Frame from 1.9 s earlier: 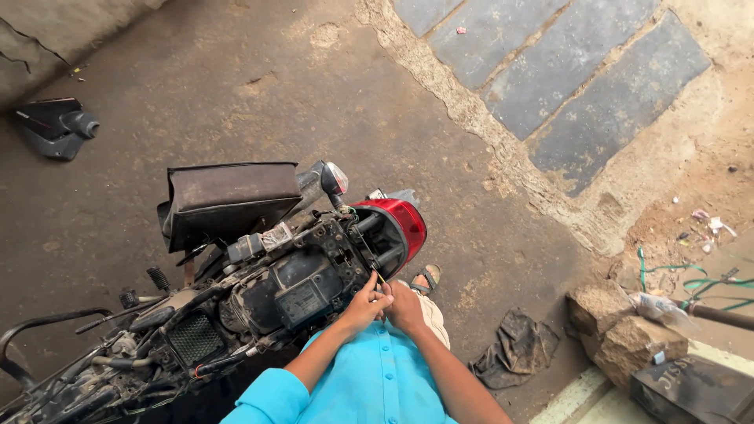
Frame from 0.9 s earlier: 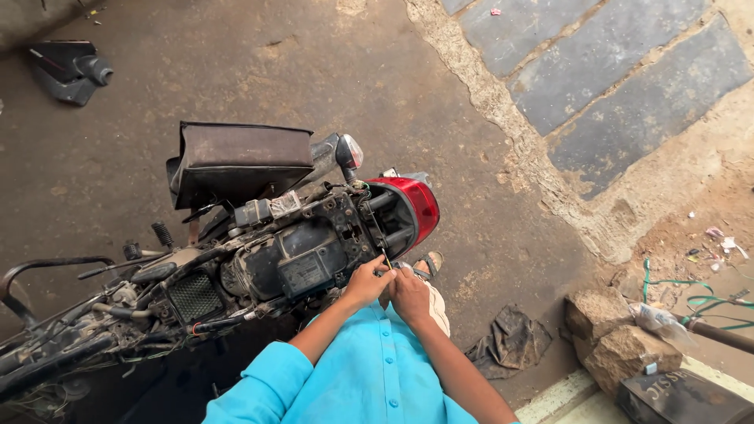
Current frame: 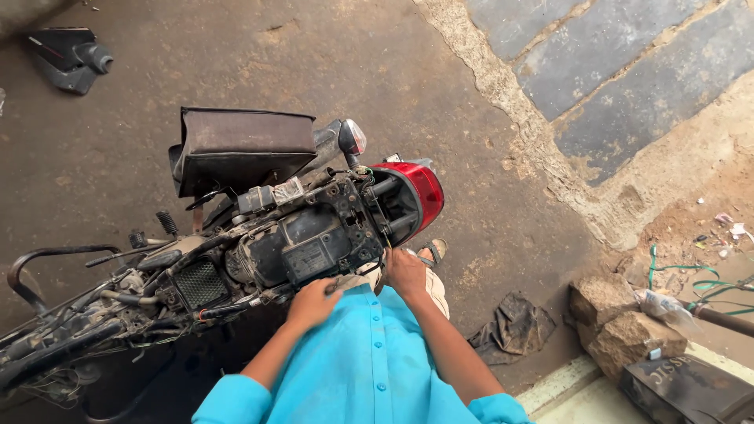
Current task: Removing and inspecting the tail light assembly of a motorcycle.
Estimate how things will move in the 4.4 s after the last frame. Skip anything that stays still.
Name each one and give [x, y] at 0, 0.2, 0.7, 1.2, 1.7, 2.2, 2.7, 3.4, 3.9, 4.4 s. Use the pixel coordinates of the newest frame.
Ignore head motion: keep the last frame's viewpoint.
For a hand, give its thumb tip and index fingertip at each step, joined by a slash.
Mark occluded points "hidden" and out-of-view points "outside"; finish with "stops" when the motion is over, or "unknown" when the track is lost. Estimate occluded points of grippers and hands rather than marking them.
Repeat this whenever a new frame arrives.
thin yellow-green wires: [388, 244] [388, 245] [393, 248] [390, 244] [390, 243] [375, 221] hidden hidden hidden hidden
small metal hand tool: hidden hidden hidden hidden hidden hidden [408, 277] [378, 285] [381, 275] [381, 273]
left hand: [339, 293]/[333, 280] [308, 311]/[301, 300] [297, 323]/[288, 314] [277, 334]/[268, 328] [277, 330]/[269, 322] [280, 327]/[271, 320] [295, 310]/[289, 301] stops
right hand: [387, 250]/[395, 260] [390, 256]/[400, 267] [402, 254]/[403, 255] [393, 253]/[398, 253] [395, 254]/[401, 254] [374, 222]/[380, 221] [414, 250]/[408, 254] [381, 257]/[378, 238] [385, 248]/[382, 230] [385, 249]/[382, 233]

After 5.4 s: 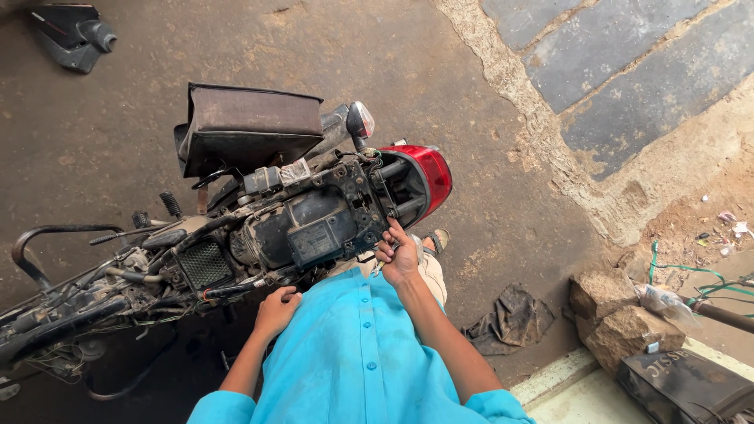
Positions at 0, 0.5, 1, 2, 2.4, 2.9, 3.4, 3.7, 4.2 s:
small metal hand tool: [386, 254] [387, 254] [387, 254] [388, 255] [389, 254] [389, 254] [416, 273] [444, 296] [446, 293]
left hand: [299, 296]/[291, 288] [301, 294]/[293, 287] [301, 295]/[294, 287] [300, 295]/[292, 288] [299, 294]/[292, 287] [301, 294]/[294, 287] [380, 227]/[374, 222] [388, 218]/[384, 213] [389, 216]/[384, 213]
right hand: [392, 228]/[389, 214] [391, 228]/[388, 214] [391, 229]/[389, 214] [392, 230]/[389, 215] [394, 227]/[390, 214] [394, 228]/[390, 216] [423, 246]/[420, 239] [454, 269]/[450, 264] [455, 261]/[450, 257]

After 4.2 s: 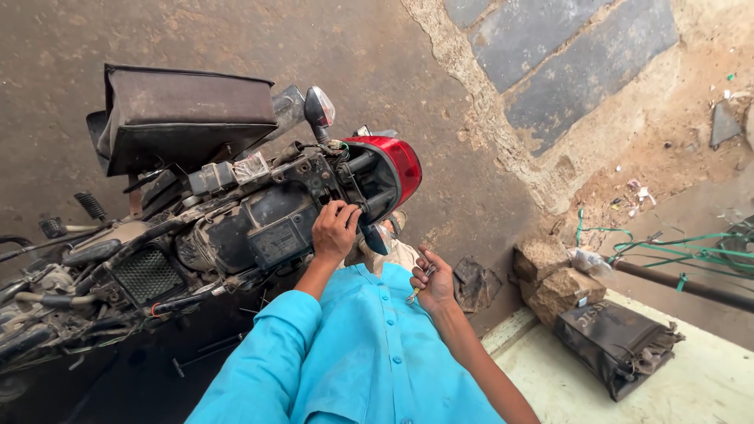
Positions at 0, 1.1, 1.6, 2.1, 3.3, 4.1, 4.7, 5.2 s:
left hand: [361, 212]/[355, 209] [361, 215]/[355, 209] [361, 216]/[355, 209] [358, 213]/[355, 210] [361, 230]/[364, 233] [386, 197]/[388, 201] [367, 201]/[360, 181] [358, 201]/[353, 204]
right hand: [428, 252]/[421, 247] [436, 251]/[429, 246] [438, 252]/[430, 247] [442, 250]/[434, 245] [471, 218]/[471, 217] [345, 159]/[341, 153] [345, 179]/[359, 192] [340, 160]/[336, 152]

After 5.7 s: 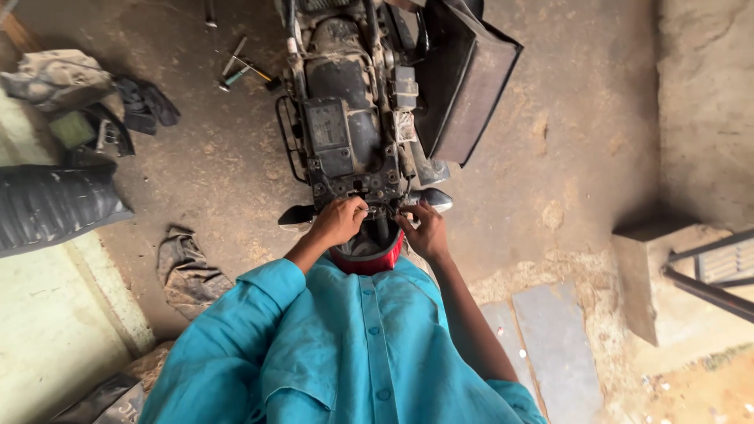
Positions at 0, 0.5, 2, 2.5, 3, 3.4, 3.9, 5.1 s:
thin yellow-green wires: [368, 211] [351, 210] [336, 224] [344, 221] [366, 212] [368, 213] [372, 215] [374, 215]
left hand: [365, 213]/[363, 209] [347, 214]/[345, 209] [331, 227]/[330, 223] [341, 223]/[339, 218] [360, 215]/[359, 211] [360, 216]/[362, 214] [368, 218]/[368, 217] [371, 213]/[372, 212]
right hand: [398, 218]/[402, 209] [382, 200]/[392, 201] unknown

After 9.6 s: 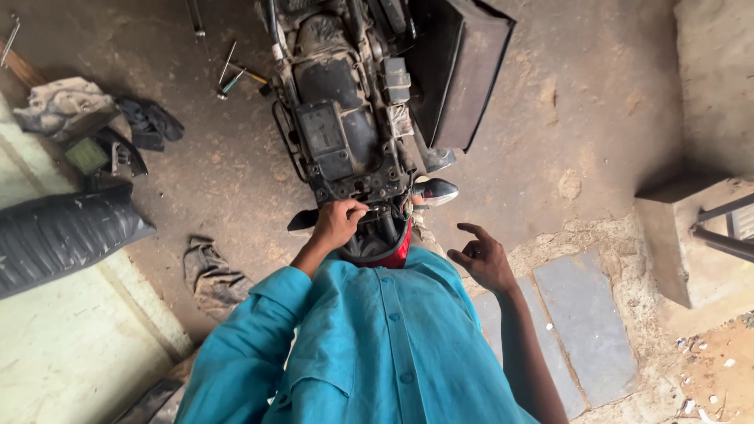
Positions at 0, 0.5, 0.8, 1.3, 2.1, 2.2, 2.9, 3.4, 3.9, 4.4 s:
thin yellow-green wires: [372, 208] [374, 208] [344, 190] [316, 208] [323, 207] [323, 207] [323, 206] [320, 210] [318, 217] [318, 218]
left hand: [365, 208]/[366, 206] [370, 205]/[373, 203] [345, 195]/[344, 187] [316, 214]/[312, 205] [321, 214]/[318, 204] [321, 214]/[319, 203] [321, 214]/[319, 202] [319, 219]/[315, 207] [316, 225]/[312, 212] [316, 227]/[311, 216]
right hand: [451, 253]/[460, 226] [452, 253]/[461, 227] [405, 217]/[413, 212] [384, 200]/[394, 193] [380, 202]/[391, 192] [381, 202]/[391, 192] [376, 200]/[383, 195] [377, 202]/[378, 199] stops

